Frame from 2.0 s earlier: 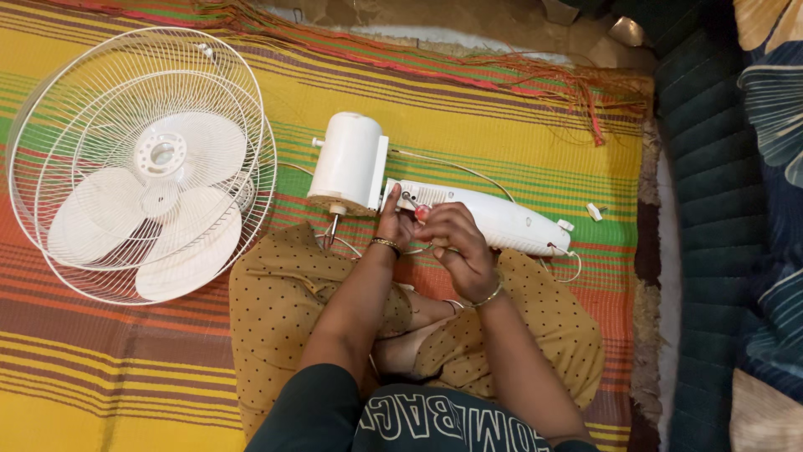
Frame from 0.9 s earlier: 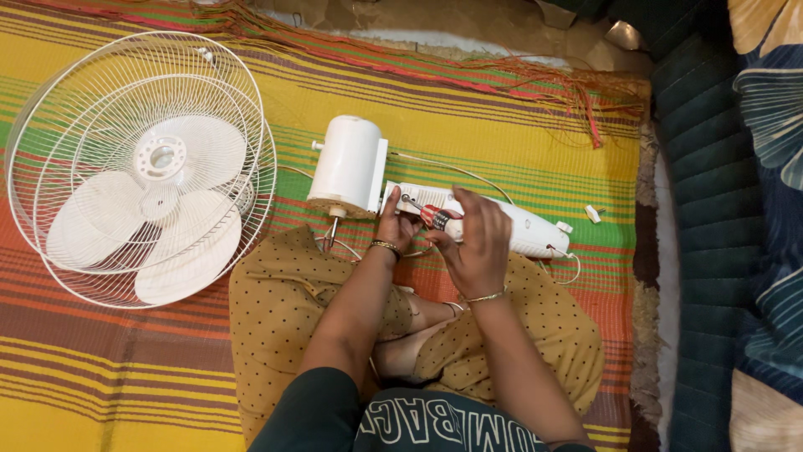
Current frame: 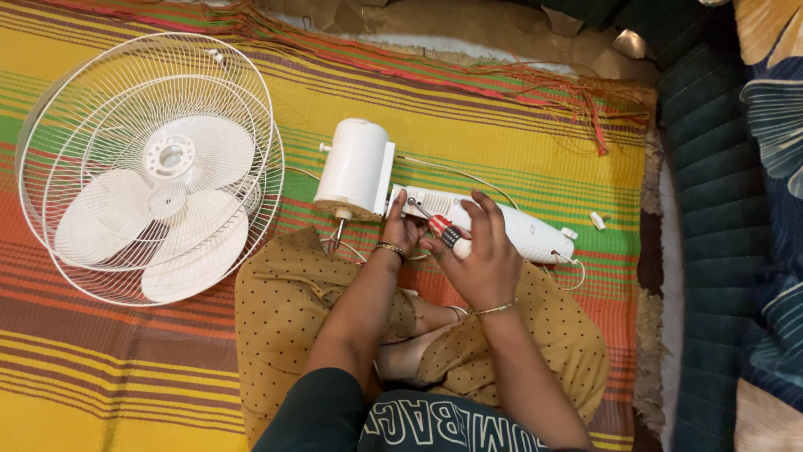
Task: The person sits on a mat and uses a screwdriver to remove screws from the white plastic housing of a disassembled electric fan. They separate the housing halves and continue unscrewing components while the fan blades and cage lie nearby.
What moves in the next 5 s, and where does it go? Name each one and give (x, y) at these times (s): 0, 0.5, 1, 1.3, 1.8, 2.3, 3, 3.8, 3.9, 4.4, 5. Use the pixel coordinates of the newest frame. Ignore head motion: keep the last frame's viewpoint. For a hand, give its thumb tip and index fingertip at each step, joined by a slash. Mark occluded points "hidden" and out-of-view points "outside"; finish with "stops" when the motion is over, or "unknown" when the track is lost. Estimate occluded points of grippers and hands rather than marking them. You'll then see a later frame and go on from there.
screwdriver with red, white and black flag-pattern handle: (438, 223) (444, 224) (483, 191) (472, 180) (462, 176) (458, 172) (471, 157) stops
right hand: (429, 239)/(466, 207) (452, 242)/(451, 220) (503, 206)/(513, 201) (492, 190)/(500, 188) (452, 197)/(457, 192) (438, 205)/(447, 193) (410, 208)/(417, 206) (412, 209)/(418, 203) (411, 210)/(418, 202) stops

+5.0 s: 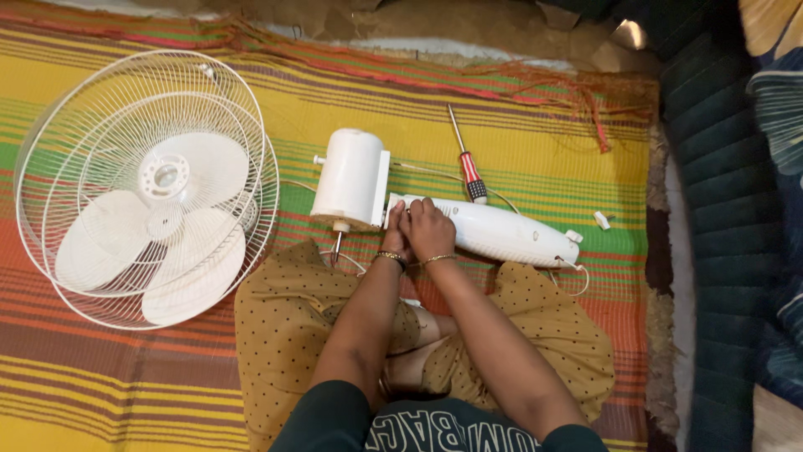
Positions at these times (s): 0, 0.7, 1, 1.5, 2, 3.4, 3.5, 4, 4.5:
left hand: (399, 201)/(419, 206) (401, 200)/(424, 200) (396, 196)/(424, 203) (396, 196)/(423, 201) (395, 200)/(423, 198) (392, 197)/(415, 194) (391, 200)/(413, 199) (473, 285)/(451, 247) (479, 384)/(484, 353)
right hand: (404, 213)/(417, 214) (406, 215)/(413, 211) (404, 213)/(417, 213) (404, 210)/(418, 210) (421, 196)/(425, 199) (466, 179)/(459, 169) (469, 183)/(460, 180) (440, 231)/(430, 234) (543, 211)/(535, 210)

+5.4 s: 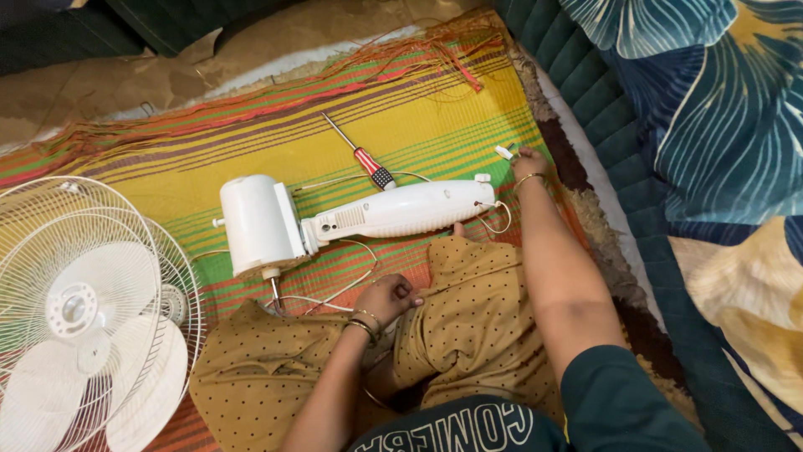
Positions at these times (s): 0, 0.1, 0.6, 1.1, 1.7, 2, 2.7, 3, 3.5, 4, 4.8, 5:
white cylindrical fan motor housing: (261, 226) (261, 226) (261, 226) (271, 217) (284, 225) (286, 223) (253, 209) (257, 208) (258, 210) (265, 205) (227, 217) (221, 214)
long white plastic fan stand housing: (404, 210) (404, 210) (404, 210) (384, 217) (391, 221) (385, 214) (372, 205) (374, 213) (380, 219) (383, 219) (359, 216) (354, 216)
left hand: (421, 302)/(406, 294) (419, 297)/(405, 291) (281, 250)/(275, 246) (233, 213)/(224, 220) (230, 206)/(255, 225) (230, 206)/(250, 222) (183, 209)/(200, 189) (192, 210)/(207, 187) (200, 205)/(215, 186) (212, 197)/(225, 181) (159, 209)/(189, 203) (155, 208)/(180, 196)
right hand: (510, 153)/(517, 139) (517, 147)/(521, 131) (498, 133)/(502, 120) (389, 235)/(389, 186) (376, 250)/(363, 200) (372, 243)/(362, 201) (360, 232)/(353, 196) (355, 241)/(348, 211) (354, 245)/(346, 217) (350, 247)/(345, 218) (343, 248)/(337, 211) (340, 250)/(333, 212)

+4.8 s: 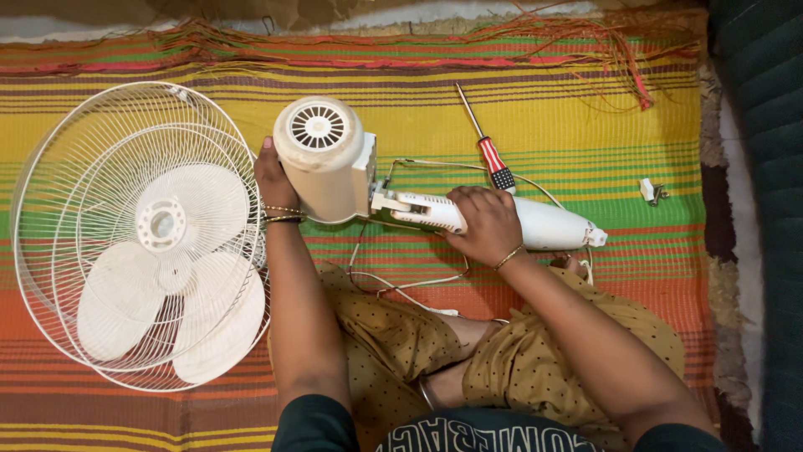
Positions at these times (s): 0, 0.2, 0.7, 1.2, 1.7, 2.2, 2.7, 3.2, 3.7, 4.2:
white cylindrical fan motor housing: (324, 159) (319, 155) (319, 152) (330, 143) (348, 133) (344, 125) (344, 128) (330, 135) stops
left hand: (263, 139)/(291, 136) (260, 137)/(284, 126) (264, 136)/(281, 127) (275, 133)/(290, 127) (322, 131)/(309, 120) (380, 187)/(391, 158) (396, 195)/(397, 170) (403, 198)/(376, 174) (396, 201)/(374, 182) (385, 207)/(371, 188)
right hand: (445, 234)/(452, 194) (443, 237)/(450, 195) (440, 237)/(445, 196) (438, 234)/(445, 194) (441, 224)/(452, 184) (440, 222)/(452, 182) (442, 216)/(456, 179) (446, 214)/(458, 173) (448, 227)/(462, 170) (446, 232)/(460, 175)

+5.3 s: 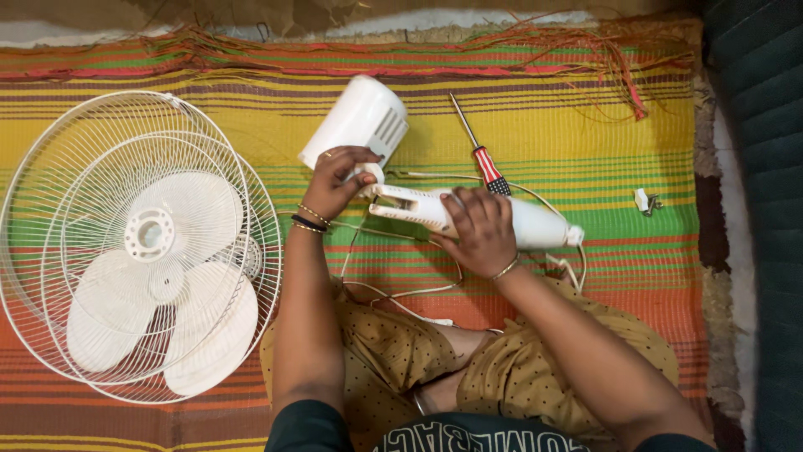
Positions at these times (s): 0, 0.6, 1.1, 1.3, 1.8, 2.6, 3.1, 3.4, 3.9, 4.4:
screwdriver with red, white and black flag-pattern handle: (482, 156) (482, 156) (482, 156) (482, 156) (482, 156) (494, 151) (543, 129) (710, 226) outside hidden
white cylindrical fan motor housing: (358, 128) (362, 129) (369, 136) (373, 138) (385, 144) stops
long white plastic fan stand housing: (477, 217) (479, 231) (505, 236) (513, 238) (512, 241) (518, 235) (534, 235) stops
left hand: (375, 180)/(375, 163) (386, 188)/(385, 167) (411, 204)/(410, 188) (418, 206)/(421, 196) (441, 235)/(444, 204) (453, 249)/(467, 213) (537, 384)/(536, 360) (526, 358)/(534, 350) outside outside
right hand: (434, 236)/(447, 195) (444, 255)/(440, 201) (470, 259)/(453, 214) (475, 259)/(459, 218) (471, 265)/(464, 219) (490, 188)/(512, 176) (559, 144)/(545, 137) (687, 230)/(665, 217) outside/(799, 336) unknown

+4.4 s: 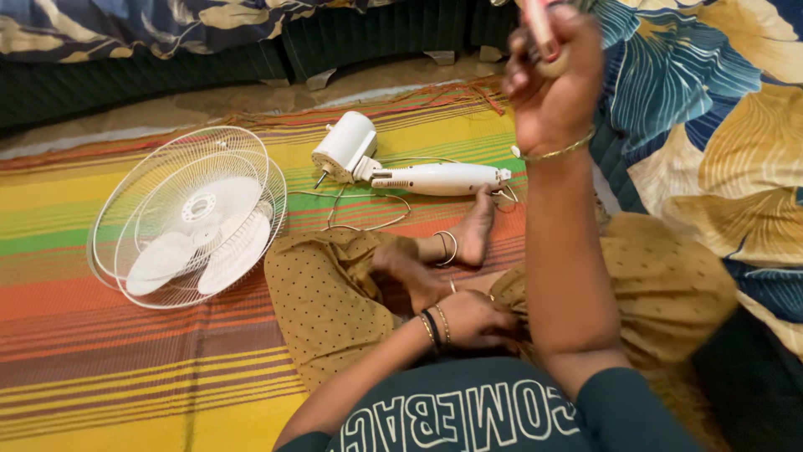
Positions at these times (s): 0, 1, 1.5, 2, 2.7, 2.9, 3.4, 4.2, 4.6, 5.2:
screwdriver with red, white and black flag-pattern handle: (536, 19) (455, 139) (442, 128) (432, 126) (414, 120) (411, 123) (419, 128) (420, 128) (421, 127) (421, 121)
long white plastic fan stand housing: (439, 178) (443, 180) (433, 196) (438, 197) (445, 195) (438, 189) (429, 179) (437, 181) stops
left hand: (506, 344)/(513, 329) (378, 163)/(380, 167) (365, 181)/(383, 190) (363, 175)/(382, 177) (368, 176)/(370, 177) (360, 175)/(363, 175) (354, 175)/(357, 174) (377, 187)/(375, 191) stops
right hand: (569, 10)/(542, 21) (470, 129)/(472, 136) (455, 135)/(463, 133) (444, 146)/(454, 141) (426, 152)/(433, 146) (417, 159)/(426, 149) (427, 156)/(434, 146) stops

